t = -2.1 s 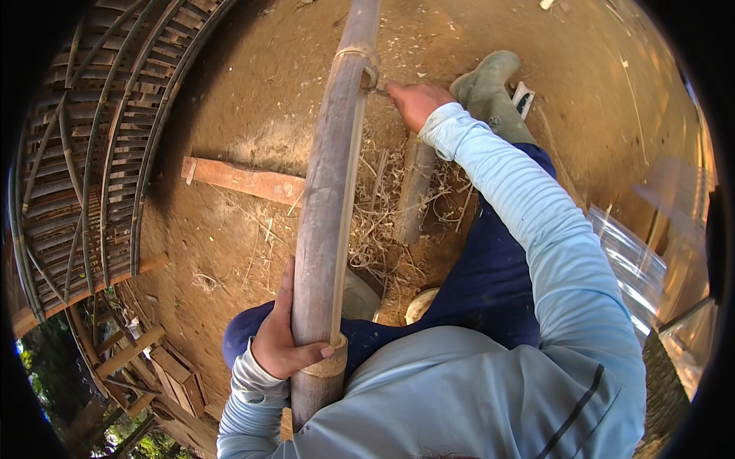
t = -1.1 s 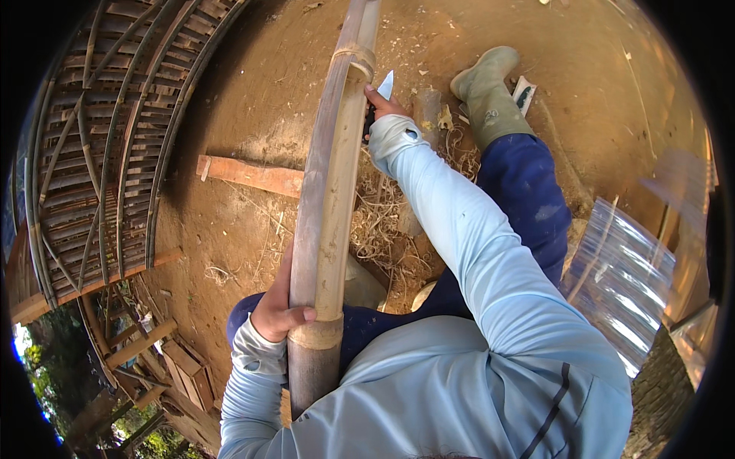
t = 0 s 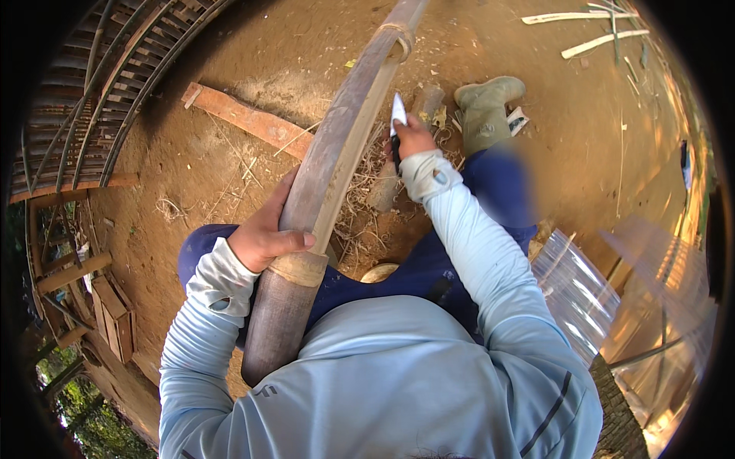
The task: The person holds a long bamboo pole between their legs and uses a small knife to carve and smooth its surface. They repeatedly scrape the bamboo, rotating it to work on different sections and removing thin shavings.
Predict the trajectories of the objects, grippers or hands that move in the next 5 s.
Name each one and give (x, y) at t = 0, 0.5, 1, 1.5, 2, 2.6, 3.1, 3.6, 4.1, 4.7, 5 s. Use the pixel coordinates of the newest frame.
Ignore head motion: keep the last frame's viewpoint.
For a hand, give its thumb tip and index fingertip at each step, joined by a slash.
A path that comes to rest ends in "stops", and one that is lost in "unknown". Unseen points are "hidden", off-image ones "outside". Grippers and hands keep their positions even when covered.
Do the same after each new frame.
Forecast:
small knife: (397, 117) (398, 88) (381, 139) (406, 96) (405, 63) (402, 73) (401, 68) (401, 66) (399, 71) (397, 71) (392, 79)
right hand: (394, 118)/(390, 119) (391, 103)/(390, 65) (374, 157)/(369, 118) (404, 91)/(401, 99) (403, 61)/(414, 69) (399, 69)/(411, 78) (400, 65)/(410, 73) (400, 64)/(411, 73) (397, 68)/(409, 78) (393, 70)/(405, 78) (387, 76)/(400, 84)

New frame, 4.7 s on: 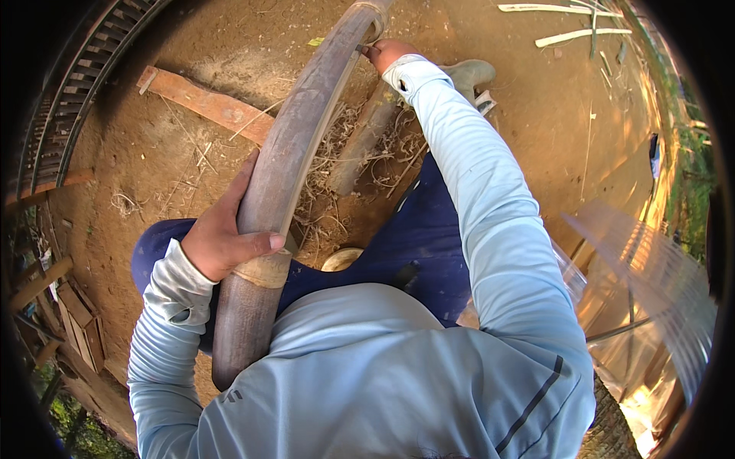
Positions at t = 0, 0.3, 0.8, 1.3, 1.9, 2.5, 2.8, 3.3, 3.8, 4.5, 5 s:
long bamboo pole: (293, 134) (295, 133) (295, 134) (296, 133) (296, 132) (298, 131) stops
small knife: (364, 49) (357, 58) (338, 87) (361, 55) (357, 54) (341, 77) (361, 52) (354, 59) (353, 66) (359, 60) (347, 76)
right hand: (360, 48)/(372, 57) (353, 54)/(366, 63) (335, 81)/(346, 86) (362, 51)/(372, 62) (354, 48)/(367, 58) (337, 74)/(350, 78) (356, 52)/(368, 61) (353, 54)/(365, 61) (349, 65)/(365, 75) (357, 60)/(367, 71) (346, 74)/(360, 84)

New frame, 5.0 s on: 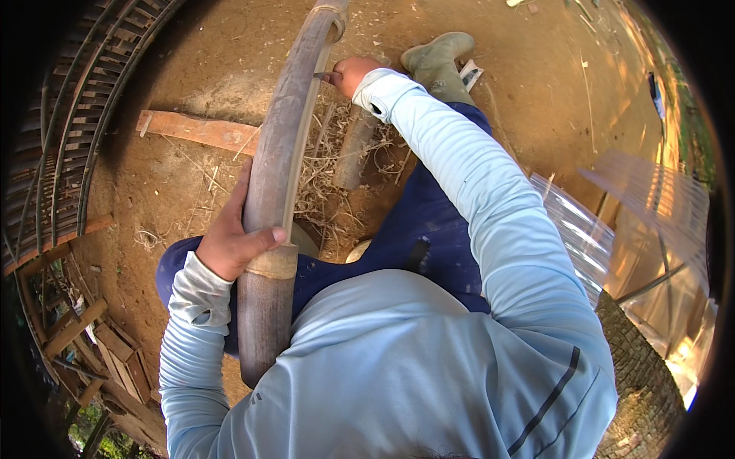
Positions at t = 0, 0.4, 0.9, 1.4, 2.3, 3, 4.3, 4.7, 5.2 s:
small knife: (325, 77) (322, 87) (316, 103) (320, 75) (321, 80) (317, 91) (321, 83) (321, 88) (319, 100)
right hand: (323, 75)/(340, 81) (321, 86)/(340, 93) (318, 99)/(334, 104) (324, 70)/(338, 79) (325, 79)/(335, 84) (318, 88)/(331, 92) (324, 81)/(338, 86) (322, 86)/(337, 93) (317, 99)/(336, 105)

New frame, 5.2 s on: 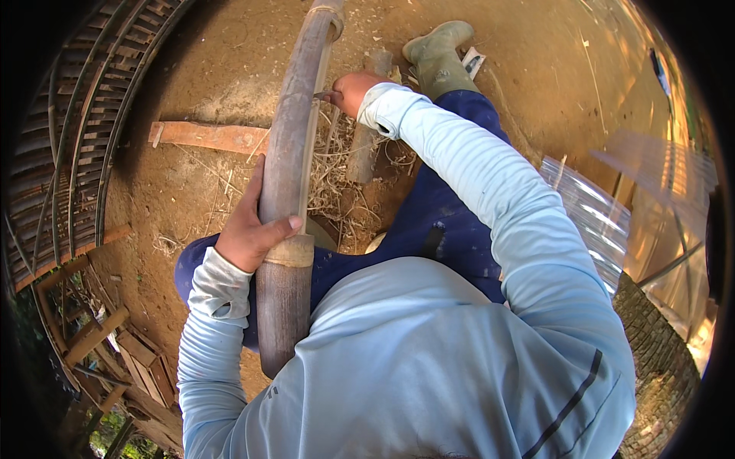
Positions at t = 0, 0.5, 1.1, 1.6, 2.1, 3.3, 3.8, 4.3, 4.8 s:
small knife: (325, 96) (323, 106) (311, 140) (322, 104) (320, 130) (322, 134) (322, 150) (333, 93) (327, 78)
right hand: (323, 96)/(342, 101) (323, 107)/(340, 113) (315, 138)/(330, 142) (328, 104)/(339, 108) (325, 133)/(340, 137) (331, 134)/(343, 140) (326, 153)/(344, 157) (336, 95)/(349, 100) (328, 75)/(343, 81)

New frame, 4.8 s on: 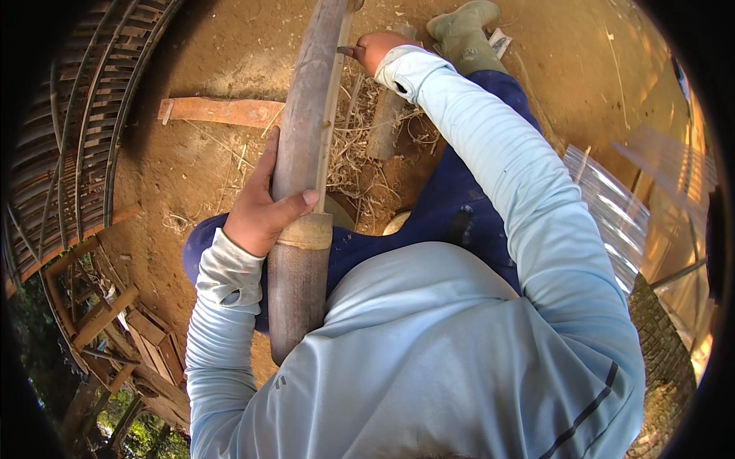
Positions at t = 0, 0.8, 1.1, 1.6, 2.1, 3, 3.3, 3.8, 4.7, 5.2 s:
small knife: (347, 50) (344, 66) (341, 60) (358, 81) (340, 106) (338, 66) (342, 55) (331, 91) (342, 59) (344, 66)
left hand: (317, 194)/(279, 133) (318, 193)/(279, 134) (316, 193)/(279, 133) (300, 195)/(279, 132) (297, 196)/(279, 135) (306, 204)/(280, 142) (307, 202)/(284, 139) (307, 196)/(282, 135) (307, 197)/(280, 135) (317, 196)/(280, 135)
right hand: (349, 47)/(364, 54) (343, 69)/(354, 76) (337, 61)/(348, 68) (346, 52)/(350, 73) (331, 82)/(341, 101) (345, 61)/(353, 73) (344, 59)/(353, 66) (337, 76)/(346, 82) (346, 60)/(357, 73) (350, 63)/(362, 71)

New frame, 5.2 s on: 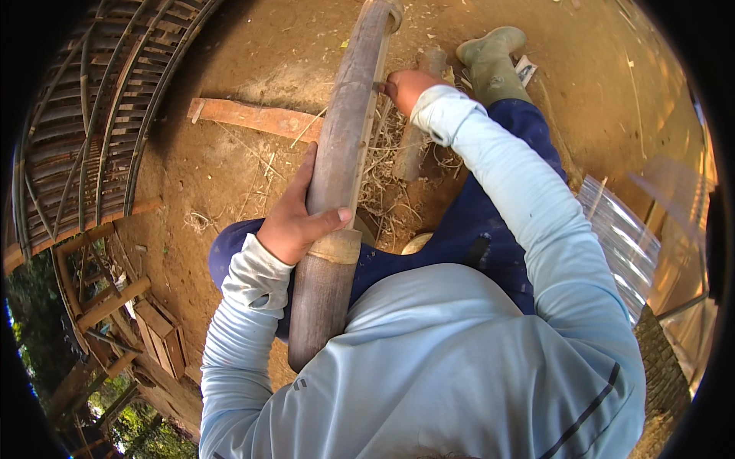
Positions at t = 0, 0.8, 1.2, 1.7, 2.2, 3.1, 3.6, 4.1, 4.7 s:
small knife: (380, 87) (370, 138) (380, 87) (376, 105) (378, 110) (366, 133) (366, 142) (364, 162) (350, 220)
right hand: (386, 85)/(397, 93) (373, 130)/(384, 135) (382, 87)/(395, 94) (382, 103)/(394, 111) (389, 113)/(395, 119) (377, 133)/(383, 137) (375, 144)/(387, 152) (367, 159)/(385, 164) (358, 223)/(367, 223)

